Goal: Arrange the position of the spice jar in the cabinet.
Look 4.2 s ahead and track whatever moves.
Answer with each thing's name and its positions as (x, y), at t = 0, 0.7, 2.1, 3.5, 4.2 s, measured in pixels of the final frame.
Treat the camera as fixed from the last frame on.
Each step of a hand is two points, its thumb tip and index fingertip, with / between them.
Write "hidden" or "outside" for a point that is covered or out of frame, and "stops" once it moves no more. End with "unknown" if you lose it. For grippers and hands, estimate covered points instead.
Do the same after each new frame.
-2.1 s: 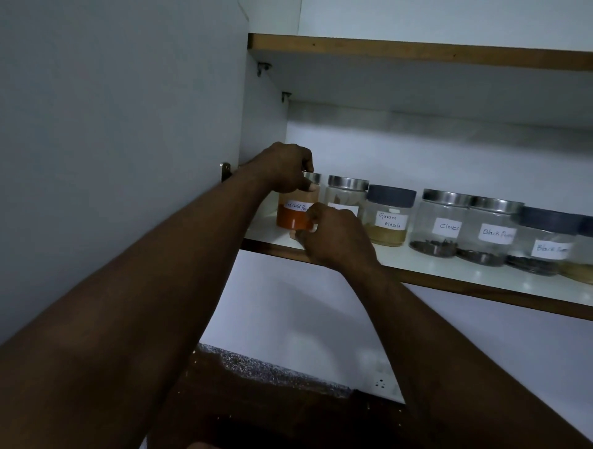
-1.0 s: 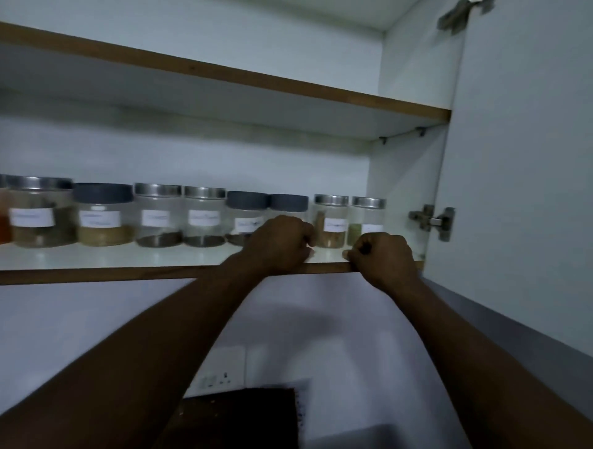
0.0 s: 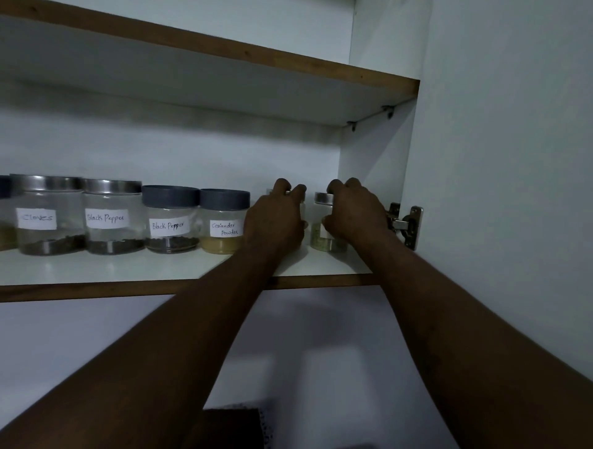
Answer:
left hand: (305, 221)/(300, 185) (308, 213)/(302, 177) (324, 224)/(320, 187) (301, 240)/(294, 187) (292, 241)/(276, 228)
right hand: (327, 222)/(333, 193) (321, 213)/(330, 190) (329, 212)/(329, 188) (297, 226)/(311, 197) (298, 252)/(301, 253)

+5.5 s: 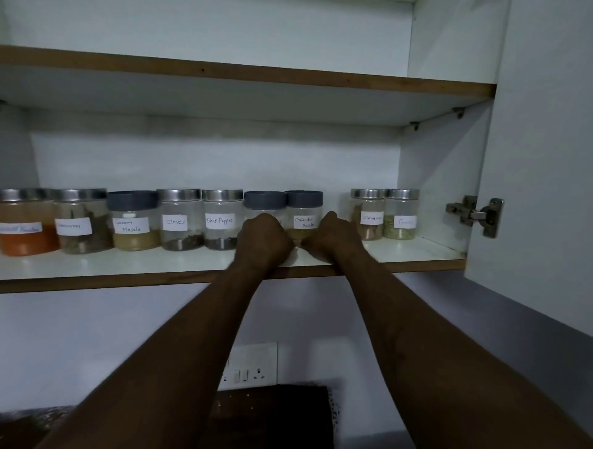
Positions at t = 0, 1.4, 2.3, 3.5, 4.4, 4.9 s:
black pepper jar with grey lid: (265, 209) (265, 209) (265, 209) (291, 215) (293, 214) (287, 222)
coriander powder jar with grey lid: (304, 218) (317, 216) (330, 216) (329, 206) stops
left hand: (287, 239)/(281, 239) (301, 242)/(298, 227) (315, 245)/(312, 223) (279, 243)/(274, 237) (242, 236)/(242, 241) (215, 243)/(207, 245)
right hand: (297, 241)/(325, 224) (323, 239)/(339, 232) (320, 235)/(335, 236) (288, 198)/(285, 189) (286, 193)/(284, 180) (221, 206)/(215, 188)

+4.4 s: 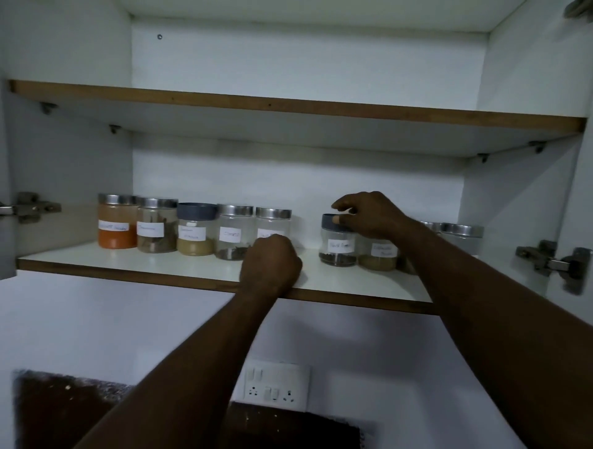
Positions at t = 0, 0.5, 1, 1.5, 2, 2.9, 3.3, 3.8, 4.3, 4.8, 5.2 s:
garam masala jar with grey lid: (196, 229) (196, 229) (196, 229) (196, 229) (196, 229) (196, 229) (196, 229) (196, 229) (196, 229) (204, 228) (220, 228)
cloves jar with steel lid: (234, 232) (234, 232) (234, 232) (234, 232) (234, 232) (254, 233) (260, 233) (260, 231) (253, 231) (232, 230) (232, 230)
black pepper jar with steel lid: (272, 229) (274, 235) (299, 236) (301, 236) (300, 236) (290, 237) stops
left hand: (288, 255)/(287, 260) (262, 258)/(256, 259) (282, 264)/(276, 261) (282, 265)/(277, 260) (281, 262)/(277, 256) (238, 255)/(234, 254) (243, 255)/(240, 253) (245, 256)/(244, 248) (214, 243)/(211, 245) (203, 249)/(189, 243) (215, 247)/(206, 237)
right hand: (335, 218)/(335, 205) (272, 225)/(269, 207) (294, 218)/(293, 204) (296, 218)/(296, 204) (296, 218)/(296, 203) (253, 219)/(254, 204) (263, 214)/(260, 201) (265, 213)/(262, 202) (258, 210)/(261, 199) (202, 214)/(204, 206) (221, 214)/(219, 208)

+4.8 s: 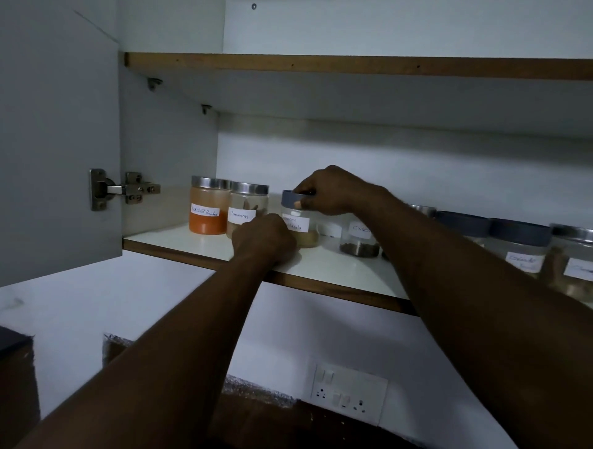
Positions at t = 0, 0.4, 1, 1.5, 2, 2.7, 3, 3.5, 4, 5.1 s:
cinnamon bark jar with steel lid: (246, 207) (246, 207) (246, 207) (246, 207) (252, 210) (270, 211) (271, 211) (273, 212) (267, 215) (267, 215)
garam masala jar with grey lid: (299, 219) (318, 221) (320, 220) (318, 220) (311, 223) stops
left hand: (295, 242)/(278, 234) (306, 240)/(294, 229) (304, 239)/(296, 226) (290, 231)/(283, 230) (255, 223)/(233, 211) (267, 230)/(252, 222) (270, 227)/(252, 216) (272, 228)/(253, 223) (224, 223)/(198, 208) (239, 230)/(215, 224)
right hand: (296, 203)/(295, 195) (316, 205)/(311, 198) (319, 205)/(313, 196) (315, 206)/(310, 185) (251, 196)/(247, 180) (277, 198)/(271, 186) (278, 198)/(273, 186) (282, 199)/(278, 185) (210, 191)/(204, 174) (238, 189)/(242, 152)

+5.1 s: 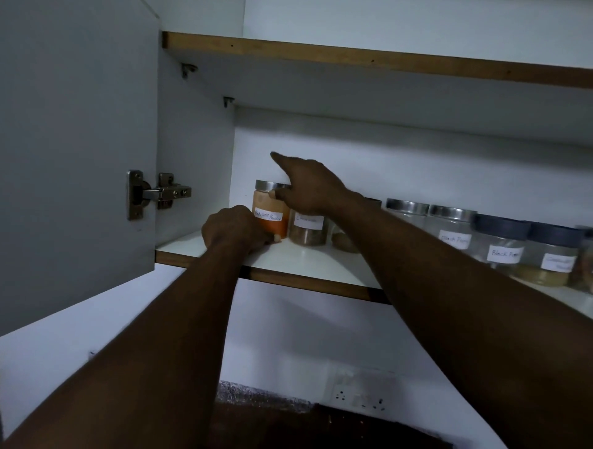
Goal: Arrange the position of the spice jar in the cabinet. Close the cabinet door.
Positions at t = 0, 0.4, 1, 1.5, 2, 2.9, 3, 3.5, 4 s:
red chilli powder jar with steel lid: (271, 210) (276, 223) (276, 223) (276, 223) (276, 223) (276, 223) (276, 223) hidden hidden
wood-grain cabinet door with white inside: (77, 134) (77, 134) (77, 134) (77, 134) (77, 134) outside outside outside (317, 67)
left hand: (273, 236)/(244, 229) (285, 248)/(268, 234) (409, 314)/(378, 274) outside/(408, 397) unknown
right hand: (275, 191)/(277, 151) (319, 213)/(322, 179) (460, 312)/(469, 270) outside unknown

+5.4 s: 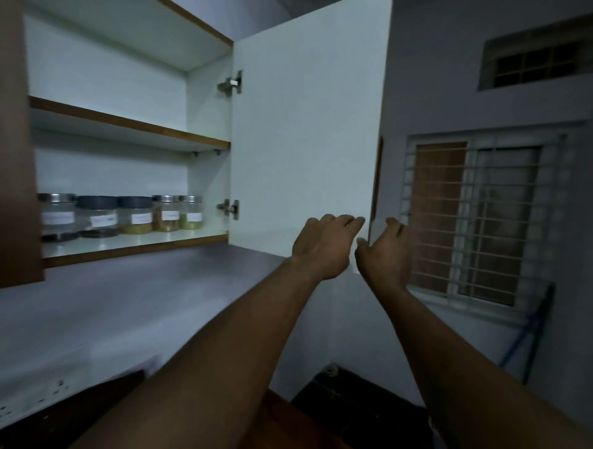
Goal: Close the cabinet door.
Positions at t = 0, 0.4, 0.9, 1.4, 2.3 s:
wood-grain cabinet door with white inside: (306, 134) (309, 138) (284, 134) (175, 117) (172, 136)
left hand: (338, 247)/(359, 213) (365, 252)/(379, 227) (327, 237)/(325, 225) (151, 238)/(151, 225) (43, 275)/(57, 221)
right hand: (360, 240)/(390, 223) (364, 256)/(366, 249) (311, 259)/(319, 270) (112, 270)/(158, 227) (74, 275)/(87, 227)

